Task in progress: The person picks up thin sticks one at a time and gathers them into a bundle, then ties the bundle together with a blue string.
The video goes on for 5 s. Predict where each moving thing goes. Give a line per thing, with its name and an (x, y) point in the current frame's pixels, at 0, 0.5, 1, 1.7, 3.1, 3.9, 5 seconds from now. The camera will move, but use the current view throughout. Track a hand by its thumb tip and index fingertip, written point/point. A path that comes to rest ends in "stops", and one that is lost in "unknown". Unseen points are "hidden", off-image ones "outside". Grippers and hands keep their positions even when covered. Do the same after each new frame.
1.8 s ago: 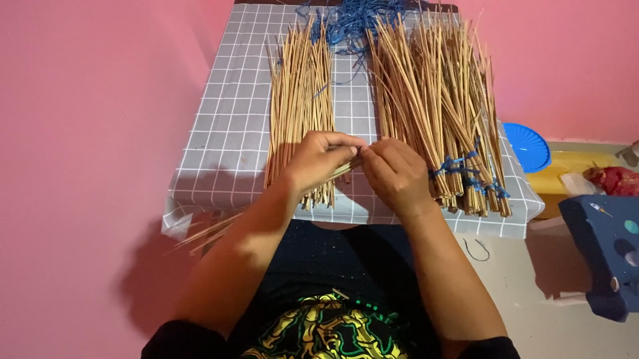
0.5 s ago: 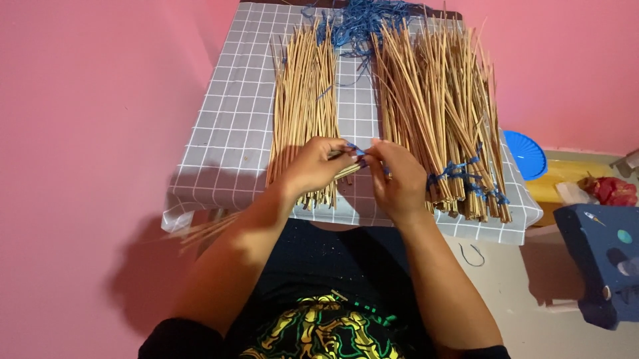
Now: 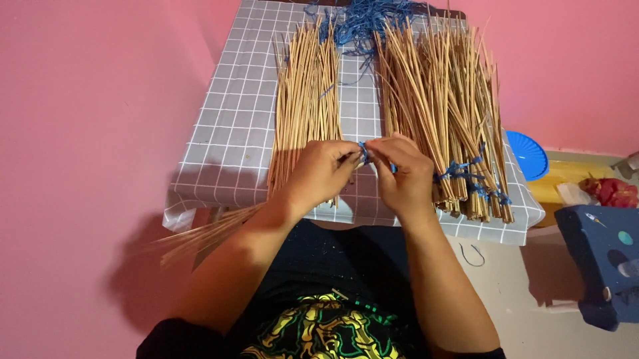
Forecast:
bundle of thin sticks: (262, 209) (234, 200) (279, 109) (353, 153) (351, 157) (352, 162) (360, 165)
blue string: (363, 154) (376, 181) (400, 214) (362, 218) (358, 219) (353, 221) (356, 228)
left hand: (357, 162)/(368, 158) (356, 185)/(369, 184) (396, 214)/(399, 204) (364, 220)/(367, 213) (354, 219)/(360, 213) (346, 214)/(353, 211) (353, 226)/(340, 211)
right hand: (366, 151)/(365, 146) (379, 182)/(382, 171) (396, 214)/(406, 222) (367, 223)/(380, 217) (361, 220)/(363, 214) (366, 216)/(365, 210) (360, 219)/(356, 222)

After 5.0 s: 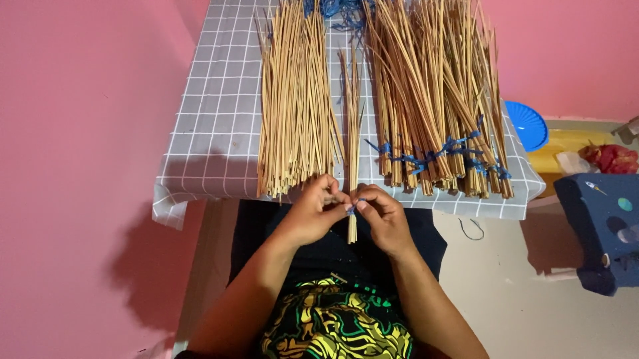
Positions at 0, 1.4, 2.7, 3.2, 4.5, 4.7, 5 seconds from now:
bundle of thin sticks: (352, 145) (349, 147) (354, 151) (379, 113) hidden hidden hidden
blue string: (351, 209) (350, 218) (352, 222) (396, 218) hidden hidden hidden
thin stick: hidden hidden hidden hidden hidden (241, 89) (222, 88)
left hand: (349, 207)/(335, 194) (346, 219)/(354, 214) (339, 208)/(342, 206) (309, 220)/(309, 226) (271, 126)/(266, 145) (261, 123)/(261, 130) (226, 116)/(233, 116)
right hand: (355, 200)/(351, 204) (356, 216)/(351, 213) (348, 228)/(348, 210) (384, 226)/(376, 200) (370, 228)/(371, 207) (369, 228)/(370, 208) (367, 228)/(366, 209)

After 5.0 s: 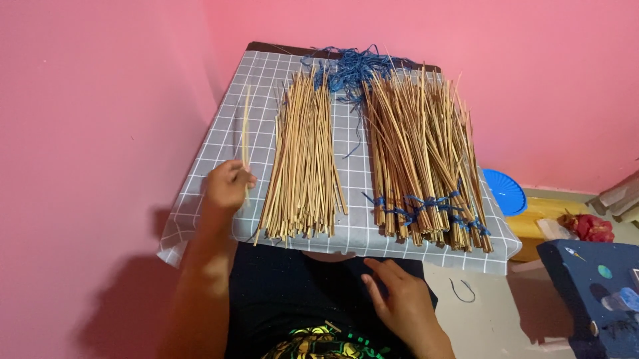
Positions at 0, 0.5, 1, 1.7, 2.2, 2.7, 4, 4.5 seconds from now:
bundle of thin sticks: hidden hidden hidden (390, 184) (385, 164) (390, 120) (364, 136) (367, 146)
thin stick: (246, 145) (390, 225) (362, 180) hidden hidden hidden hidden hidden
thin stick: hidden hidden hidden hidden hidden (268, 137) (247, 110) (238, 116)
thin stick: hidden hidden hidden hidden hidden (279, 141) (257, 109) (243, 116)
left hand: (246, 168)/(250, 169) (320, 251)/(327, 247) (275, 190)/(272, 190) (328, 247)/(333, 243) (274, 195)/(267, 201) (261, 188)/(258, 194) (239, 186)/(253, 188) (238, 195)/(252, 196)
right hand: (365, 279)/(365, 261) (357, 234)/(337, 237) (349, 215)/(344, 214) (331, 218)/(318, 214) (349, 207)/(338, 214) (355, 200)/(344, 206) (316, 150)/(302, 158) (340, 186)/(335, 208)

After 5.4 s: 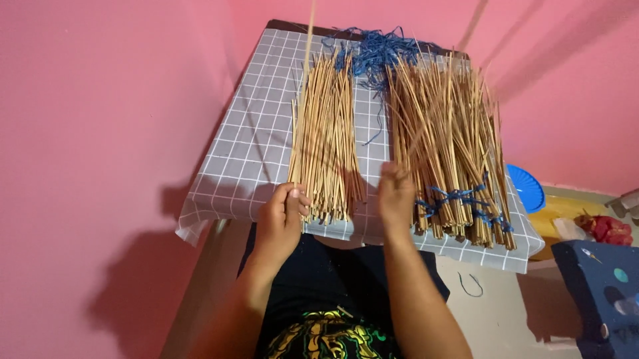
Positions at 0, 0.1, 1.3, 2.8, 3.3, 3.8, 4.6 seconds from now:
bundle of thin sticks: (429, 115) (394, 100) (409, 112) (406, 91) (406, 94) (427, 125) (520, 124)
thin stick: hidden hidden hidden hidden (285, 129) (284, 105) (291, 106)
left hand: (292, 192)/(304, 191) (295, 195)/(306, 191) (258, 211)/(257, 224) (295, 172)/(287, 173) (264, 166)/(266, 173) (274, 153)/(281, 163) (295, 189)/(298, 188)
right hand: (384, 168)/(375, 176) (366, 180)/(363, 199) (373, 176)/(367, 179) (371, 174)/(362, 179) (368, 177)/(360, 179) (375, 176)/(365, 178) (436, 141)/(425, 146)

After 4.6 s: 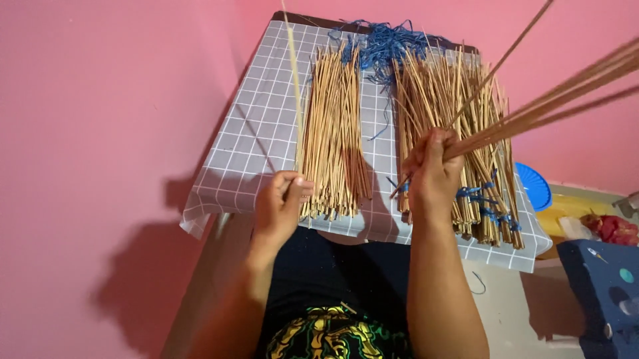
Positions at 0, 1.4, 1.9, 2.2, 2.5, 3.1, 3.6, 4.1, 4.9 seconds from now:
bundle of thin sticks: (529, 115) (442, 94) (445, 89) (475, 109) (506, 136) (442, 87) (409, 91) (426, 89) (479, 109)
thin stick: hidden (301, 127) (276, 110) hidden hidden hidden hidden hidden hidden
left hand: (299, 179)/(302, 178) (287, 172)/(283, 172) (260, 155)/(261, 157) (333, 199)/(343, 195) (307, 199)/(321, 189) (332, 203)/(343, 199) (287, 213)/(284, 234) (264, 204)/(266, 221) (321, 220)/(323, 223)
right hand: (442, 132)/(431, 137) (378, 170)/(369, 187) (381, 169)/(374, 183) (348, 183)/(341, 177) (397, 156)/(379, 149) (345, 167)/(328, 173) (375, 175)/(364, 187) (379, 175)/(369, 186) (381, 171)/(378, 163)

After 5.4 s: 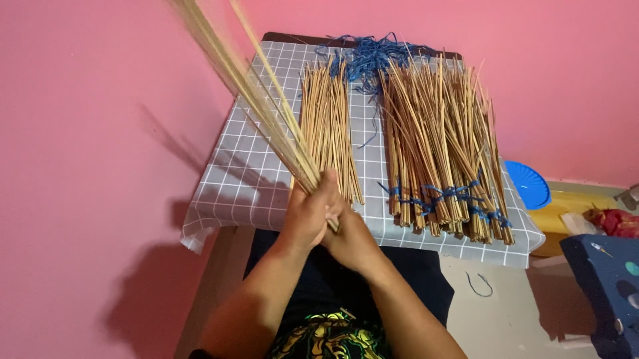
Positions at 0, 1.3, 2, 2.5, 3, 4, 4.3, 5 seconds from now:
bundle of thin sticks: (265, 110) (241, 129) (254, 130) (252, 122) (215, 144) (177, 162) (183, 141) (185, 141)
left hand: (330, 167)/(331, 196) (300, 198)/(285, 224) (305, 201)/(290, 225) (313, 192)/(322, 192) (285, 187)/(295, 208) (300, 214)/(303, 249) (282, 209)/(278, 245) (283, 210)/(278, 244)
right hand: (313, 228)/(315, 206) (360, 186)/(363, 191) (383, 180)/(380, 175) (334, 225)/(324, 225) (310, 246)/(322, 224) (319, 267)/(320, 263) (353, 174)/(351, 155) (349, 173)/(354, 167)

